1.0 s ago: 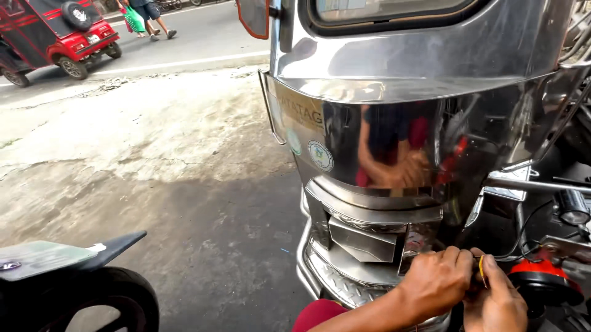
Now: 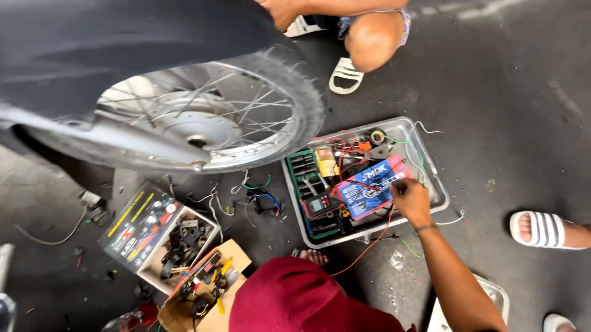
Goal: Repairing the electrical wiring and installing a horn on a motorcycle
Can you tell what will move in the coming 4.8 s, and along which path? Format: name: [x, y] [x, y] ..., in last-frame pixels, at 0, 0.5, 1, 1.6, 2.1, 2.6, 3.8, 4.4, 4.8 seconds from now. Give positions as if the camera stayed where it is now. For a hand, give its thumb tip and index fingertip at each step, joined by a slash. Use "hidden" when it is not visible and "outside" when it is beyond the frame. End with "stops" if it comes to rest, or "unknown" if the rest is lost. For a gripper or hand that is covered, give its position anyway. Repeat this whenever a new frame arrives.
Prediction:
black electrical tape roll: [378, 136] [378, 134] [200, 291] outside outside outside outside outside outside
right hand: [391, 185]/[392, 182] [372, 137]/[377, 135] [226, 276]/[203, 270] outside outside outside outside outside outside

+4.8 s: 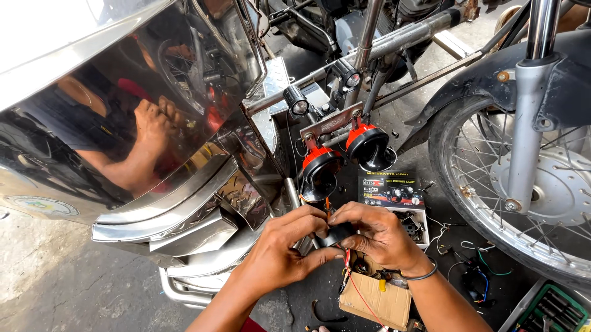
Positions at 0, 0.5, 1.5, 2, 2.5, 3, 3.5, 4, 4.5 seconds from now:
black electrical tape roll: [334, 235] [335, 232] [334, 231] [333, 232] [333, 230] [336, 230] [348, 237] [359, 250] [365, 249]
left hand: [340, 255]/[323, 239] [341, 256]/[322, 242] [339, 251]/[322, 241] [337, 252]/[319, 246] [336, 250]/[319, 245] [336, 252]/[325, 239] [329, 252]/[334, 228] [329, 260]/[341, 248] [334, 265]/[335, 256]
right hand: [343, 243]/[332, 223] [342, 241]/[331, 223] [341, 239]/[330, 222] [340, 240]/[329, 223] [338, 237]/[328, 223] [339, 237]/[328, 223] [354, 232]/[340, 220] [357, 239]/[339, 228] [362, 233]/[344, 228]

